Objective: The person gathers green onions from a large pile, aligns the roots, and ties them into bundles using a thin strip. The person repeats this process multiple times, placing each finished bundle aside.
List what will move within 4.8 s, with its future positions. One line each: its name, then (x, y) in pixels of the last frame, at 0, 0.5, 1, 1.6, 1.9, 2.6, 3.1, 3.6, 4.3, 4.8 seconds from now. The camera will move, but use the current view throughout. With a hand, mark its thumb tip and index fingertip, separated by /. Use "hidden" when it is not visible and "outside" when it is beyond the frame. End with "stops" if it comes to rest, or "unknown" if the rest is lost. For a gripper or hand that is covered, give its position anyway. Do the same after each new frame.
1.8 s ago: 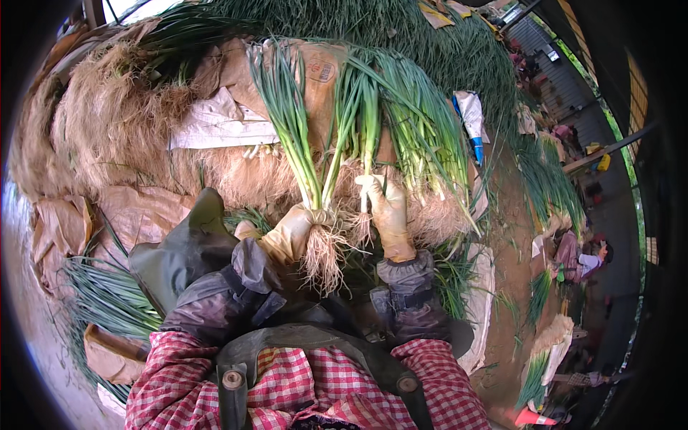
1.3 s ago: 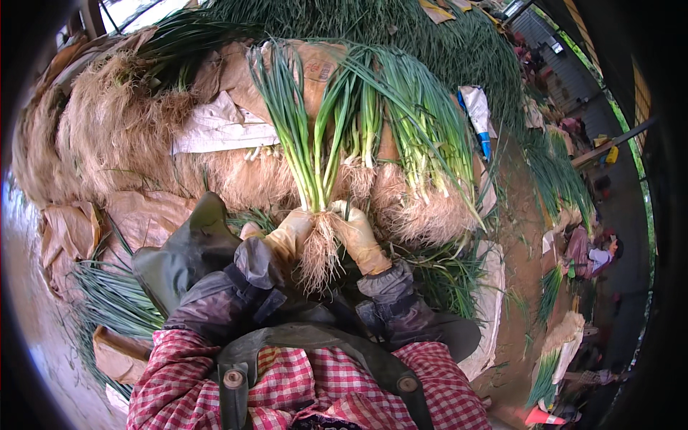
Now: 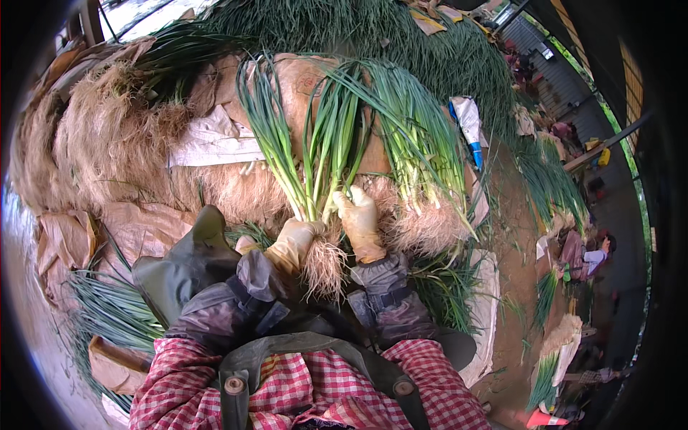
bunch of green onions: (308, 181) (312, 184) (302, 178) (310, 174) (296, 167) (298, 172) (308, 180) stops
left hand: (326, 227)/(329, 223) (324, 230)/(331, 223) (317, 236)/(323, 227) (297, 220)/(322, 211) (310, 215)/(318, 212) (319, 229)/(318, 219) (328, 230)/(335, 224) (320, 224)/(324, 222) (311, 222)/(316, 218) (315, 224)/(325, 216)
right hand: (339, 190)/(335, 192) (356, 190)/(361, 203) (345, 197)/(340, 200) (384, 212)/(373, 220) (342, 249)/(347, 240) (320, 197)/(325, 198) (347, 203)/(342, 206) (364, 209)/(358, 210) (438, 213)/(436, 204) (351, 194)/(334, 196)

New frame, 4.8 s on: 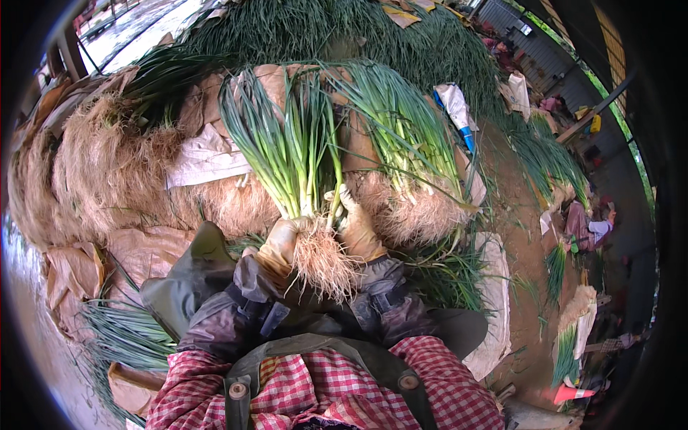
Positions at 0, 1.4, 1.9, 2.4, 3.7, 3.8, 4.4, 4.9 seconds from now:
bunch of green onions: (298, 183) (289, 176) (298, 182) (298, 177) (313, 190) (312, 191) (307, 186) (300, 173)
left hand: (312, 224)/(322, 216) (301, 226)/(312, 223) (326, 237)/(326, 233) (324, 226)/(331, 225) (340, 246)/(346, 242) (341, 250)/(345, 246) (333, 242)/(340, 233) (313, 215)/(323, 216)
right hand: (344, 192)/(328, 196) (328, 159)/(354, 143) (356, 280)/(361, 276) (379, 182)/(389, 184) (386, 247)/(385, 247) (368, 231)/(368, 232) (401, 191)/(387, 188) (349, 158)/(371, 142)

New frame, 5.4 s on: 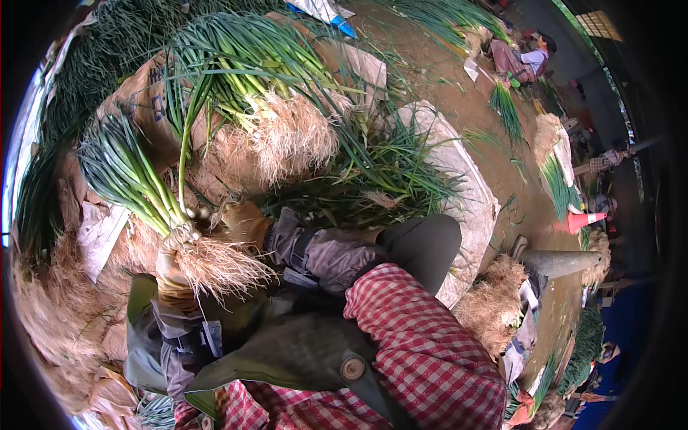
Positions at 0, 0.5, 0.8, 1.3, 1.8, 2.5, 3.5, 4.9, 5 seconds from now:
bunch of green onions: (154, 204) (165, 196) (149, 192) (141, 200) (157, 202) (165, 204) (170, 202) (172, 200) (164, 202)
loose pile of green onions: (258, 88) (258, 88) (258, 88) (243, 73) (231, 76) (210, 95) stops
onion leaf scraps: (387, 183) (391, 180) (412, 155) (403, 167) (365, 216) stops
left hand: (183, 228)/(186, 221) (197, 231)/(200, 225) (178, 223)/(182, 197) (189, 224)/(193, 207) (209, 222)/(212, 212) (214, 222)/(218, 212) (223, 231)/(228, 219) (231, 232)/(230, 222) (218, 232)/(221, 216)
right hand: (225, 229)/(222, 213) (352, 198)/(355, 189) (400, 199)/(407, 198) (264, 105)/(282, 96) (218, 127)/(220, 101) (228, 151)/(231, 154) (232, 184)/(233, 180) (245, 195)/(246, 195) (251, 182)/(249, 185)

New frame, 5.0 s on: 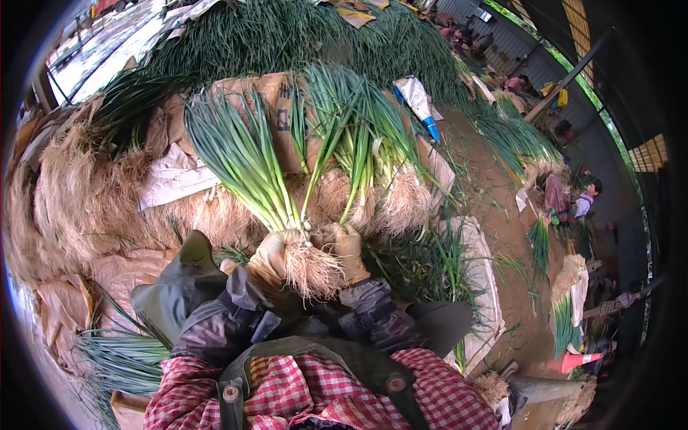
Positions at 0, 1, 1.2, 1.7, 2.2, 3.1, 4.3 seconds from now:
bunch of green onions: (271, 193) (283, 197) (279, 197) (282, 201) (282, 200) stops
green onion: (355, 183) (315, 176) hidden hidden hidden hidden hidden
green onion: hidden (364, 156) (342, 181) (318, 190) hidden hidden hidden
left hand: (303, 241)/(310, 231) (309, 250)/(315, 249) (304, 246)/(314, 241) (302, 247)/(311, 245) (298, 247)/(305, 242) stops
right hand: (333, 221)/(329, 223) (357, 186)/(371, 187) (329, 218)/(327, 223) (318, 210)/(313, 209) (322, 192)/(318, 199) (333, 189)/(327, 193) (327, 213)/(322, 217)

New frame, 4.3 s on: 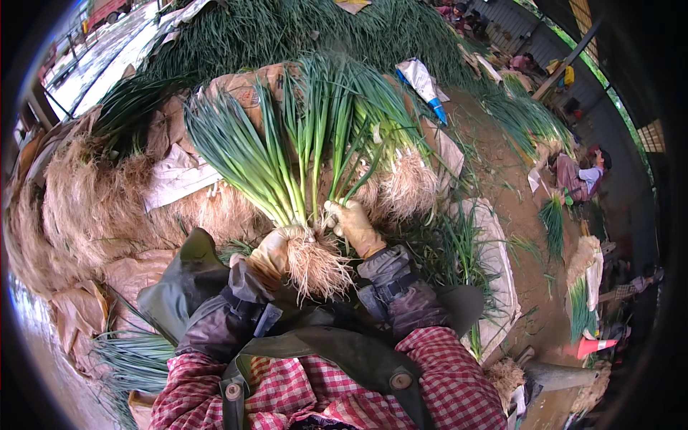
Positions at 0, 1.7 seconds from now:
right hand: (330, 201)/(325, 205) (335, 201)/(336, 189)

